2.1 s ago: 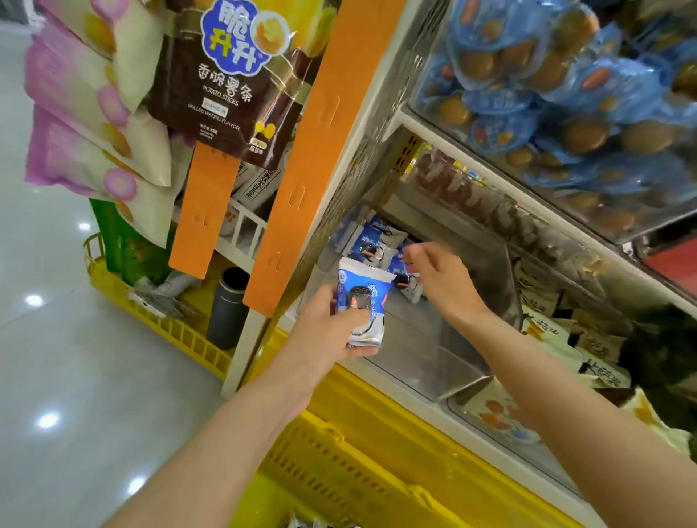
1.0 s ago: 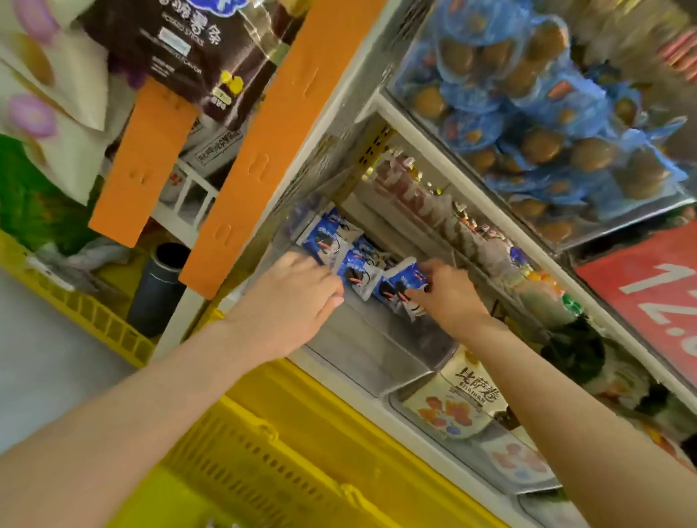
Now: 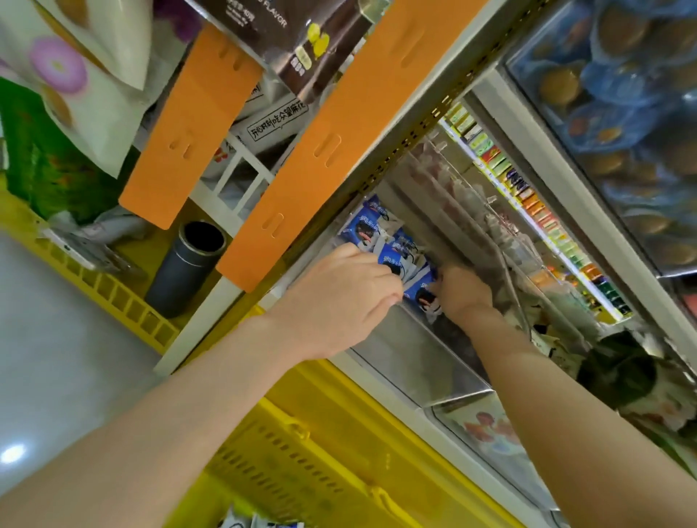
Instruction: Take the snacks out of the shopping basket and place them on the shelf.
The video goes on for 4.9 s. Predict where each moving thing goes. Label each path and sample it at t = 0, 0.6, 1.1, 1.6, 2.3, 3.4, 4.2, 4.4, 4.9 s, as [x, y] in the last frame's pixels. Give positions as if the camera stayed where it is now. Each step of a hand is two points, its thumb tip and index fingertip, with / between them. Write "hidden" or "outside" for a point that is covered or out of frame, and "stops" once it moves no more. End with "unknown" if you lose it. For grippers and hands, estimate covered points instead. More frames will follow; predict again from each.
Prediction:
left hand: [402, 287]/[403, 295] [348, 389]/[359, 374] [139, 460]/[125, 478] [132, 470]/[131, 437] outside outside outside outside outside
right hand: [432, 282]/[441, 280] [422, 454]/[418, 420] outside outside outside outside outside outside outside

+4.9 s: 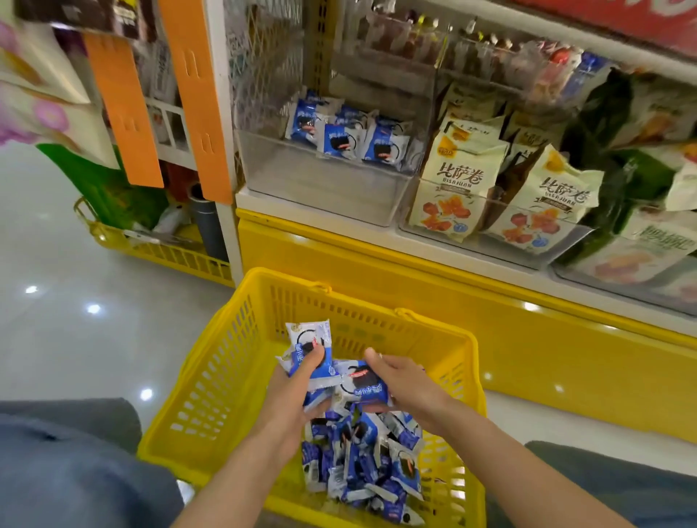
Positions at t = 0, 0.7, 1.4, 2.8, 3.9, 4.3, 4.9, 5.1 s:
blue and white cookie packet: [363, 383] [358, 183] [294, 124] [246, 94] hidden hidden hidden hidden
blue and white cookie packet: [311, 348] [310, 208] [234, 157] [292, 189] [303, 140] stops
blue and white cookie packet: [296, 370] [277, 210] [201, 162] [236, 161] [226, 163] [260, 173] [301, 211] [330, 127]
left hand: [324, 347]/[320, 346] [316, 204]/[299, 191] [227, 142]/[214, 140] [264, 175]/[243, 142] [222, 147]/[212, 143] [257, 173]/[249, 154] [300, 194]/[293, 163] [281, 144]/[282, 117]
right hand: [359, 352]/[355, 378] [349, 199]/[359, 184] [298, 132]/[308, 122] [275, 187]/[274, 178] [295, 141]/[307, 122] [263, 116]/[257, 106] [292, 210]/[291, 192] [327, 125]/[330, 111]

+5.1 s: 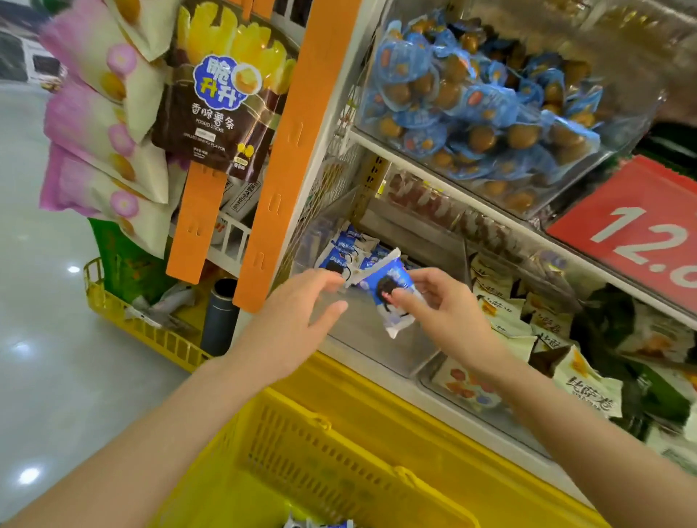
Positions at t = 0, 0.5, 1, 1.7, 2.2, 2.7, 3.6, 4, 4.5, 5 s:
blue and white cookie packet: [390, 290] [376, 286] stops
left hand: [347, 300]/[351, 273] [345, 274]/[340, 287] [344, 276]/[339, 285] [270, 420]/[275, 407] [203, 442]/[193, 447] [205, 449]/[195, 437] outside outside outside outside
right hand: [391, 291]/[393, 278] [372, 285]/[380, 273] [373, 270]/[377, 258] [341, 460]/[337, 442] outside outside outside outside outside outside

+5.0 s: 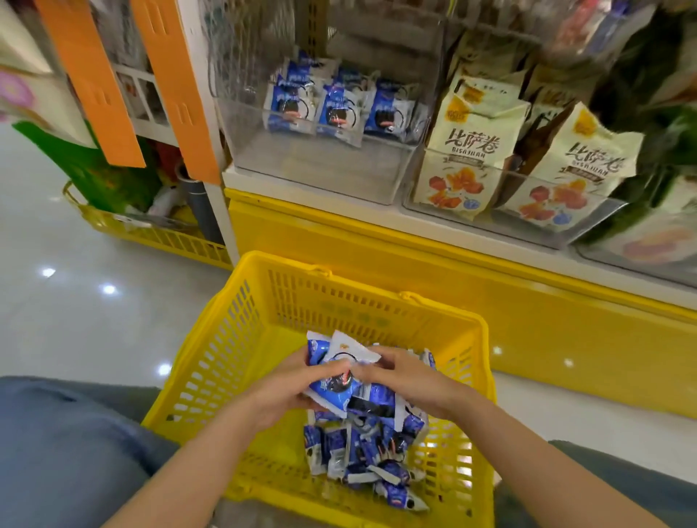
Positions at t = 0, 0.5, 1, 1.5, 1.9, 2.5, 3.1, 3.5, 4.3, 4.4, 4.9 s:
blue and white cookie packet: [318, 354] [269, 275] [202, 205] [176, 178] [186, 177] [153, 162] [155, 157] [164, 163] [207, 154] [195, 145] [215, 152]
blue and white cookie packet: [341, 373] [303, 288] [238, 211] [215, 177] [221, 175] [198, 159] [198, 157] [208, 162] [255, 138] [246, 152] [299, 68]
blue and white cookie packet: [378, 401] [334, 296] [279, 225] [238, 167] [248, 171] [306, 67] [281, 114] [273, 106] stops
left hand: [351, 357]/[349, 351] [310, 271]/[305, 265] [237, 189]/[239, 183] [199, 150]/[211, 145] [209, 143]/[225, 147] [173, 122]/[192, 133] [180, 123]/[186, 128] [186, 125]/[196, 133] [217, 135]/[219, 129] [209, 128]/[206, 123] [198, 126]/[193, 120]
right hand: [345, 365]/[346, 354] [349, 258]/[318, 269] [260, 178]/[252, 220] [226, 146]/[216, 160] [239, 139]/[227, 168] [306, 58]/[328, 65] [282, 121]/[295, 103] [215, 93]/[233, 102] [251, 122]/[254, 124] [240, 130]/[250, 142] [296, 51]/[305, 62]

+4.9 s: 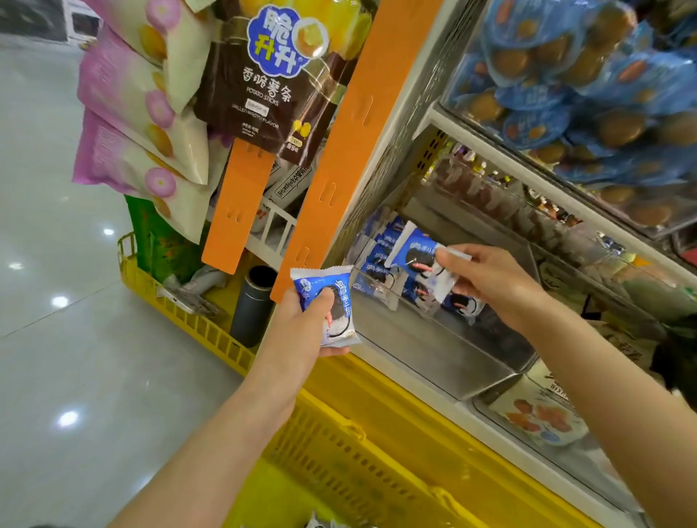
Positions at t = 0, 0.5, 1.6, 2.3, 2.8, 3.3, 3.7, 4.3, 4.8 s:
blue and white cookie packet: [326, 305] [328, 301] [488, 283] [422, 288] stops
blue and white cookie packet: [425, 259] [375, 282] hidden hidden [366, 285] stops
blue and white cookie packet: outside outside outside outside outside outside outside outside [276, 516]
left hand: [331, 288]/[322, 276] [332, 285]/[320, 277] [439, 307]/[443, 289] [419, 303]/[402, 302] [442, 360]/[436, 352] [250, 438]/[246, 433] [247, 430]/[240, 429] outside/[269, 522] [286, 524]/[285, 519]
right hand: [433, 252]/[429, 255] [378, 277]/[385, 278] [492, 284]/[504, 271] [423, 294]/[424, 276] [433, 401]/[430, 354] outside/[382, 516] outside/[348, 502] outside/[326, 521] [310, 523]/outside

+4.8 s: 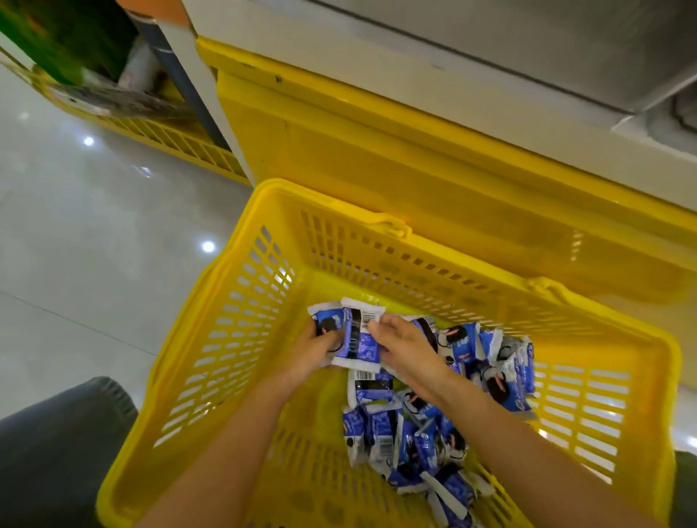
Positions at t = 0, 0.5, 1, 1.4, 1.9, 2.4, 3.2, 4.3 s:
blue and white cookie packet: [328, 323] [304, 310] [300, 306] [269, 309] hidden hidden hidden hidden
blue and white cookie packet: [360, 334] [325, 320] [325, 319] [305, 333] hidden hidden hidden hidden
blue and white cookie packet: [378, 333] [379, 333] [373, 326] [382, 327] [543, 397] hidden outside hidden
left hand: [343, 326]/[342, 321] [329, 308]/[323, 298] [330, 301]/[321, 290] [313, 294]/[316, 274] unknown
right hand: [366, 326]/[365, 329] [381, 334]/[389, 299] [369, 331]/[383, 307] [368, 350]/[394, 310] [536, 386]/[510, 351] unknown

